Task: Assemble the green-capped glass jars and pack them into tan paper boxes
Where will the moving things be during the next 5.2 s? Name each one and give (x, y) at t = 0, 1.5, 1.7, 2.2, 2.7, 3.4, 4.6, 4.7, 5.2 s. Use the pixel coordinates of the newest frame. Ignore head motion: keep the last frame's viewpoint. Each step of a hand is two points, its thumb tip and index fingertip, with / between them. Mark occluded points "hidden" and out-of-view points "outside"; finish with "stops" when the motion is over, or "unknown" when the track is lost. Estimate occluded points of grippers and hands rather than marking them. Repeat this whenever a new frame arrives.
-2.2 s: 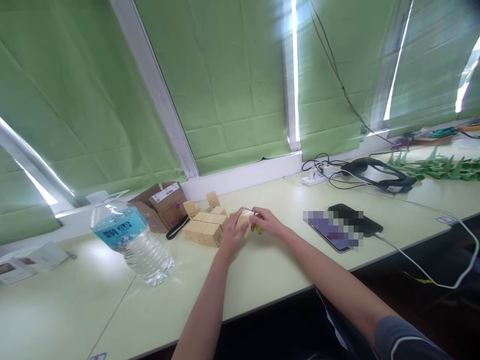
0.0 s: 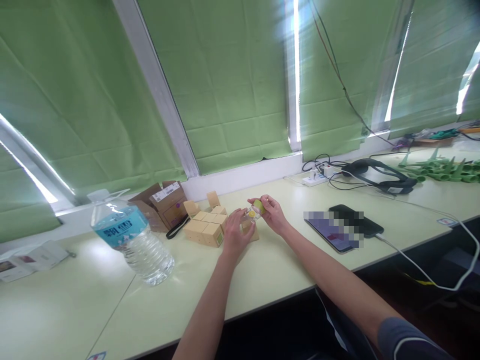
left hand: (251, 223)/(247, 210) (246, 219)/(241, 208) (248, 220)/(240, 205) (244, 218)/(241, 209) (249, 221)/(243, 210) (258, 230)/(252, 220) (255, 224)/(246, 218) (253, 223)/(244, 218) (252, 223)/(242, 216)
right hand: (263, 199)/(263, 203) (245, 221)/(245, 203) (249, 212)/(249, 200) (260, 203)/(255, 200) (255, 205)/(253, 201) (261, 200)/(257, 199) (251, 209)/(250, 203) stops

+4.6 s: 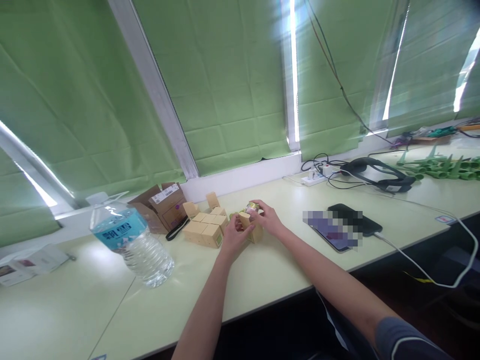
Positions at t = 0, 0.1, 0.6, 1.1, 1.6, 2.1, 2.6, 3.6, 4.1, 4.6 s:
left hand: (254, 225)/(245, 219) (253, 224)/(244, 219) (251, 223)/(242, 217) (252, 223)/(243, 218) (251, 223)/(242, 216) (244, 218)/(239, 211) (248, 222)/(247, 219) (248, 221)/(248, 221) (249, 223)/(250, 224) (245, 220)/(249, 223)
right hand: (251, 210)/(249, 204) (249, 213)/(248, 205) (250, 213)/(249, 205) (250, 213)/(246, 212) (252, 214)/(247, 212) (247, 218)/(253, 224) (253, 219)/(250, 222) (251, 213)/(249, 216) (252, 218)/(247, 219) (247, 219)/(244, 216)

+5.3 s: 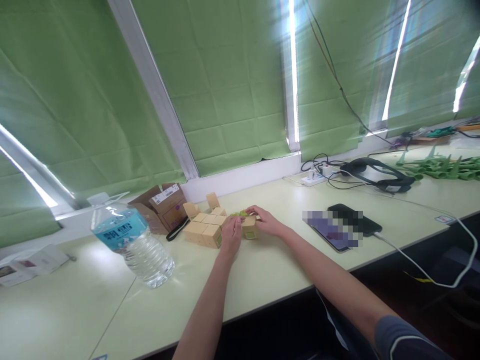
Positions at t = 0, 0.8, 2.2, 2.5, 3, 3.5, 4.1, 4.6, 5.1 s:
small tan paper box: (249, 228) (247, 215) (232, 215) (232, 215) (227, 214) stops
small tan paper box: (194, 213) (194, 213) (194, 213) (194, 213) (194, 212) (193, 211) (246, 217) (246, 221) (248, 223)
left hand: (239, 218)/(246, 220) (243, 217)/(241, 210) (224, 214)/(227, 212) (225, 216)/(227, 214) (196, 206)/(196, 197) (188, 213)/(189, 214) (244, 221)/(246, 216) (242, 222)/(240, 212) (247, 223)/(246, 211)
right hand: (256, 223)/(246, 213) (258, 205)/(253, 210) (244, 218)/(245, 208) (245, 218)/(244, 208) (251, 205)/(249, 203) (248, 212)/(247, 207) (259, 203)/(255, 204) (256, 213)/(256, 205) (262, 213)/(257, 204)

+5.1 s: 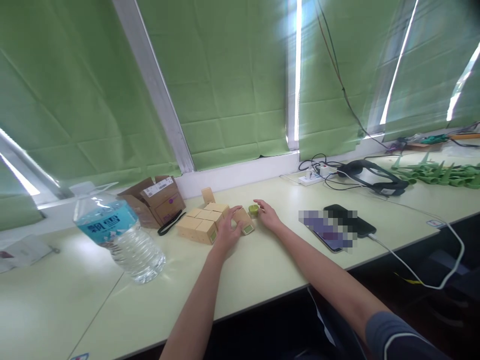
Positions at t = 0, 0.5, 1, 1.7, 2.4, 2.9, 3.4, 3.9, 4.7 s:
small tan paper box: (244, 221) (243, 221) (245, 222) (248, 224) (252, 226) (254, 225) (246, 222) (245, 221) (241, 222)
left hand: (242, 221)/(241, 208) (244, 222)/(241, 208) (244, 222)/(243, 210) (250, 225)/(246, 215) (253, 229)/(243, 216) (254, 229)/(245, 215) (251, 228)/(242, 214) (251, 228)/(241, 214) (246, 226)/(237, 214)
right hand: (257, 211)/(253, 202) (255, 205)/(255, 200) (249, 204)/(253, 201) (249, 204)/(249, 199) (253, 199)/(249, 200) (260, 194)/(253, 200) (247, 212)/(245, 203) (249, 206)/(247, 201) (242, 222)/(240, 214)

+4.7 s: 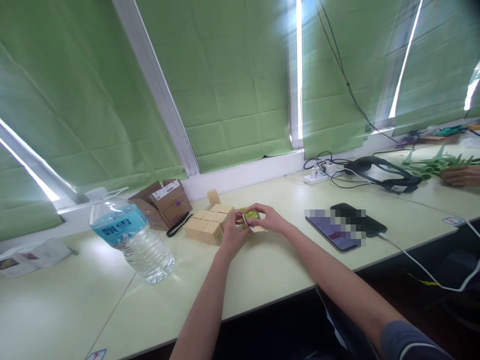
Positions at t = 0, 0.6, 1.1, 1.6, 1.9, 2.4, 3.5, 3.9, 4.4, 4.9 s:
small tan paper box: (247, 222) (247, 222) (249, 222) (249, 224) (250, 225) (250, 228) stops
left hand: (252, 226)/(243, 214) (253, 226)/(245, 214) (252, 226)/(246, 212) (245, 217)/(246, 213) (245, 217)/(245, 215) (245, 216)/(243, 212) (241, 217)/(244, 226) (242, 218)/(246, 225) (246, 218)/(249, 219) (257, 227)/(255, 217)
right hand: (248, 222)/(245, 214) (249, 219)/(249, 220) (253, 209)/(249, 210) (252, 216)/(249, 216) (252, 216)/(249, 217) (252, 219)/(250, 220) (251, 216)/(256, 225) (251, 217)/(257, 226) (255, 212)/(257, 223) (258, 221)/(258, 226)

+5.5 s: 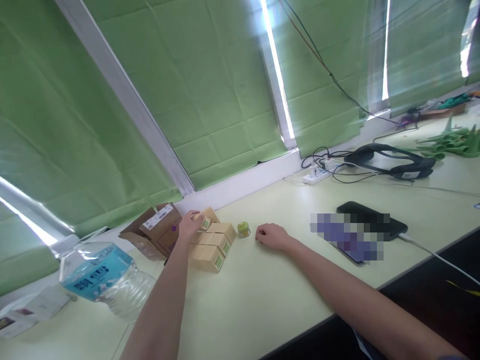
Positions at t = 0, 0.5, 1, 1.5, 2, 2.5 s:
small tan paper box: (211, 215) (211, 215) (211, 215) (213, 216) (225, 204) (249, 246)
left hand: (202, 216)/(200, 214) (208, 221)/(209, 220) (212, 217)/(212, 209) (211, 216)/(210, 212) (219, 209)/(214, 204) (242, 240)/(234, 224)
right hand: (260, 237)/(258, 241) (259, 238)/(258, 242) (259, 238)/(257, 241) (258, 237)/(257, 240) (259, 235)/(258, 238) (256, 232)/(252, 223)

